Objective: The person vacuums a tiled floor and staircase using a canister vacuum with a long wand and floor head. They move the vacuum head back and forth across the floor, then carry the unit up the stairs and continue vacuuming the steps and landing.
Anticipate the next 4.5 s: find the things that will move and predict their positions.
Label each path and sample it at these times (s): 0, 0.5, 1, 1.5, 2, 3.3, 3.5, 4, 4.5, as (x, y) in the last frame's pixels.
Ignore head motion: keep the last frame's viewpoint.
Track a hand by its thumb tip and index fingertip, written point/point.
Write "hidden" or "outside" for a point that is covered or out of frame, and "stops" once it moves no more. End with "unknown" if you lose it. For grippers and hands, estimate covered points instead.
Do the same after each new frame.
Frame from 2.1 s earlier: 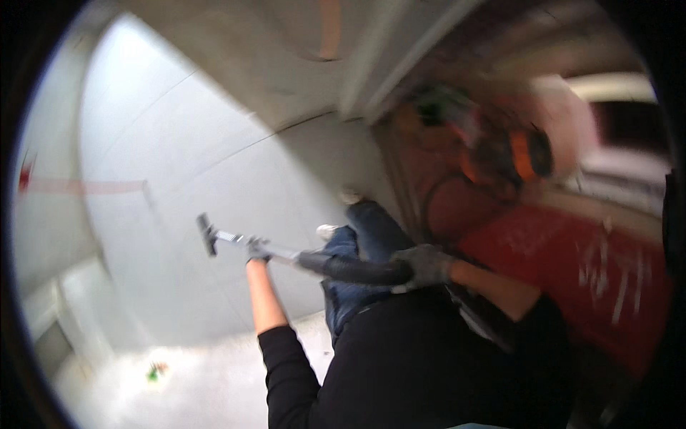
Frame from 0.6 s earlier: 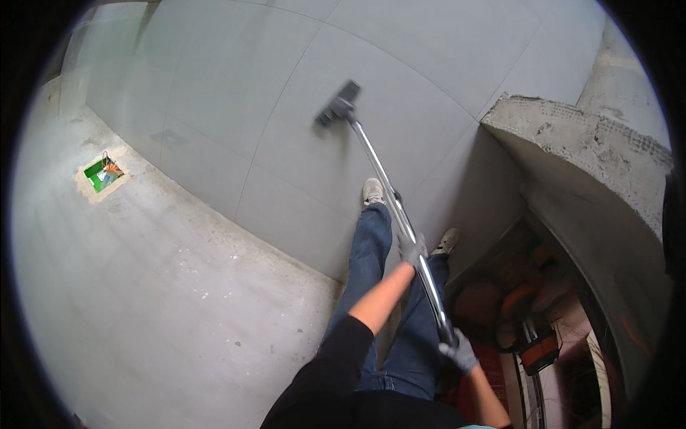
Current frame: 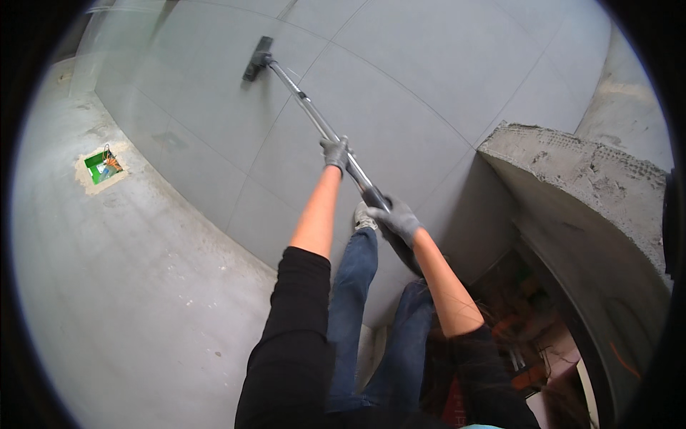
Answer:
metal vacuum wand with floor head: (319, 123) (415, 242) (374, 129) (453, 253) (474, 239) (442, 251) (427, 294) (414, 299) (422, 312)
left hand: (345, 136)/(331, 139) (444, 299)/(431, 294) (390, 141)/(375, 143) (461, 308)/(443, 286) (473, 258)/(453, 236) (448, 267)/(426, 251) (441, 315)/(421, 302) (435, 303)/(409, 291) (456, 336)/(431, 327)
right hand: (367, 212)/(376, 206) (449, 389)/(439, 378) (413, 243)/(414, 242) (454, 383)/(438, 384) (478, 345)/(457, 347) (442, 353)/(454, 331) (439, 387)/(451, 367) (441, 382)/(452, 359) (460, 395)/(470, 374)

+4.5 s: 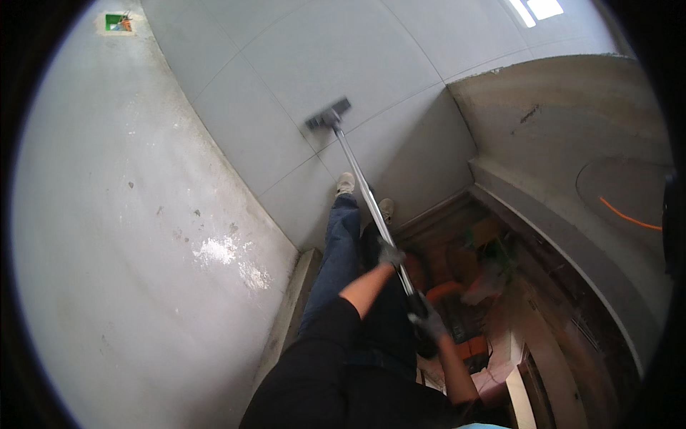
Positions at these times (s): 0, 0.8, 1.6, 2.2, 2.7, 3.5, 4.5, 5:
metal vacuum wand with floor head: (372, 204) (260, 108) (228, 128) (232, 165) (266, 201) (348, 257) (332, 249) (283, 218)
left hand: (403, 253)/(375, 238) (300, 140)/(273, 135) (266, 140)/(244, 137) (264, 179)/(240, 171) (302, 223)/(274, 209) (385, 269)/(360, 260) (368, 260)/(349, 250) (318, 218)/(293, 215)
right hand: (409, 318)/(421, 294) (288, 172)/(299, 149) (256, 188)/(267, 166) (257, 244)/(266, 217) (310, 293)/(318, 265) (404, 347)/(413, 321) (386, 350)/(395, 321) (326, 295)/(332, 267)

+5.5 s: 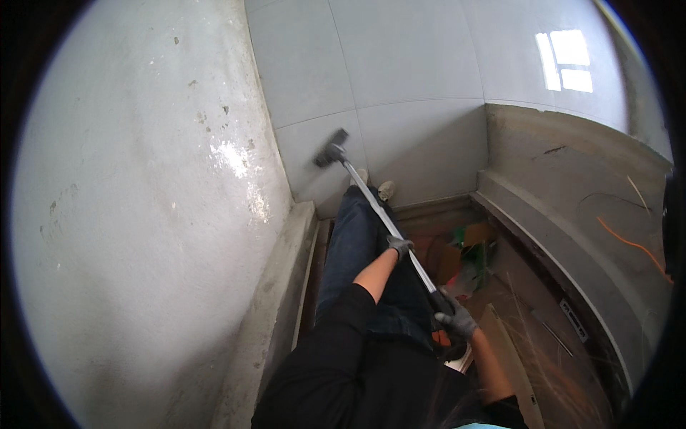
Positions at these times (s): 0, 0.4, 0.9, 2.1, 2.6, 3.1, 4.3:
metal vacuum wand with floor head: (383, 216) (389, 173) (367, 110) (369, 57) (365, 47) (410, 194) (431, 201)
left hand: (411, 243)/(389, 232) (413, 198)/(392, 187) (397, 151)/(365, 137) (392, 106)/(390, 103) (366, 125)/(372, 130) (397, 203)/(392, 206) (420, 207)/(416, 202)
right hand: (435, 317)/(442, 289) (434, 280)/(435, 255) (401, 185)/(400, 172) (400, 116)/(392, 117) (386, 113)/(392, 108) (421, 289)/(423, 271) (440, 358)/(442, 361)

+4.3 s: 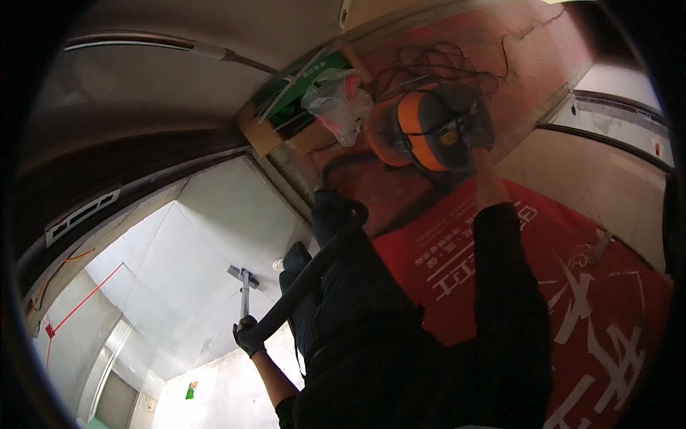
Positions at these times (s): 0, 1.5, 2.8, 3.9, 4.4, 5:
metal vacuum wand with floor head: (245, 300) (238, 328) (255, 307) (219, 320) (254, 247) (217, 233)
orange and black vacuum canister: (427, 129) (420, 112) (384, 172) stops
left hand: (250, 316)/(249, 322) (221, 404)/(220, 397) (259, 288)/(262, 288) (228, 297)/(232, 307) (269, 222)/(275, 236) (236, 209)/(236, 215)
right hand: (465, 117)/(474, 104) (454, 112)/(462, 101) (278, 343)/(261, 312) (228, 324)/(223, 310) (286, 269)/(278, 242) (249, 248)/(245, 226)

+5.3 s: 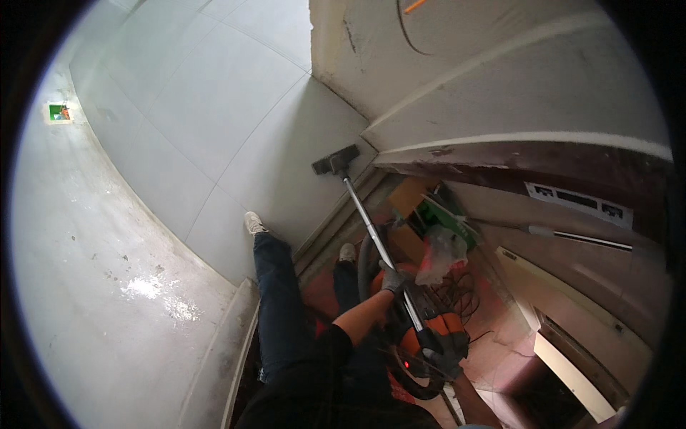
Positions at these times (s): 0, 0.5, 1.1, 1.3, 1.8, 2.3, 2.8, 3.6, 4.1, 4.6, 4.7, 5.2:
metal vacuum wand with floor head: (382, 249) (363, 175) (387, 250) (390, 278) (359, 262) (307, 244) (343, 296) (304, 286) (218, 274) (175, 269) (164, 257) (195, 268)
left hand: (403, 268)/(376, 256) (378, 188)/(362, 186) (405, 274)/(392, 261) (408, 295)/(402, 290) (387, 271)/(373, 268) (339, 244)/(323, 243) (382, 301)/(360, 304) (350, 286)/(334, 289) (251, 256)/(236, 258) (202, 251)/(194, 253) (192, 237)/(184, 238) (231, 251)/(217, 253)
right hand: (424, 349)/(432, 327) (409, 252)/(410, 238) (426, 337)/(431, 318) (431, 368)/(434, 350) (404, 354)/(413, 329) (367, 325)/(371, 295) (414, 370)/(417, 344) (387, 359)/(384, 334) (259, 327)/(259, 302) (212, 321)/(215, 294) (189, 302)/(194, 276) (225, 316)/(229, 288)

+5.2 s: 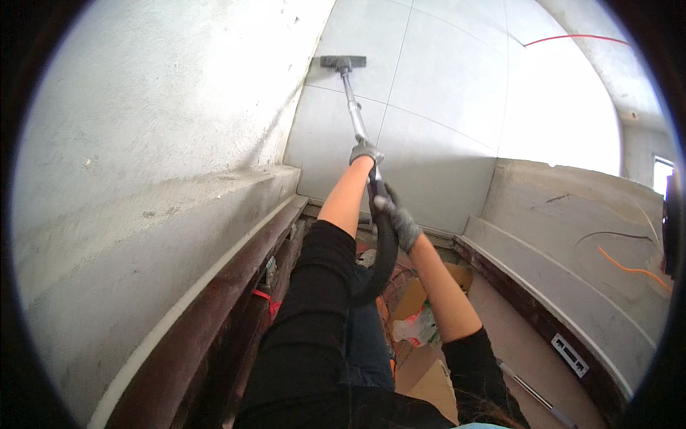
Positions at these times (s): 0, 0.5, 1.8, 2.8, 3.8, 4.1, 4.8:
metal vacuum wand with floor head: (358, 127) (356, 206) (416, 290) (419, 225) (425, 355) (423, 340) (624, 336)
left hand: (374, 158)/(354, 139) (371, 224)/(360, 220) (420, 309)/(408, 304) (407, 243)/(400, 237) (403, 349)/(401, 351) (405, 322)/(401, 325) (618, 298)/(611, 295)
right hand: (375, 200)/(383, 185) (394, 309)/(400, 278) (437, 385)/(447, 364) (423, 313)/(428, 297) outside/(339, 421) (352, 428)/(362, 416) (463, 391)/(482, 376)

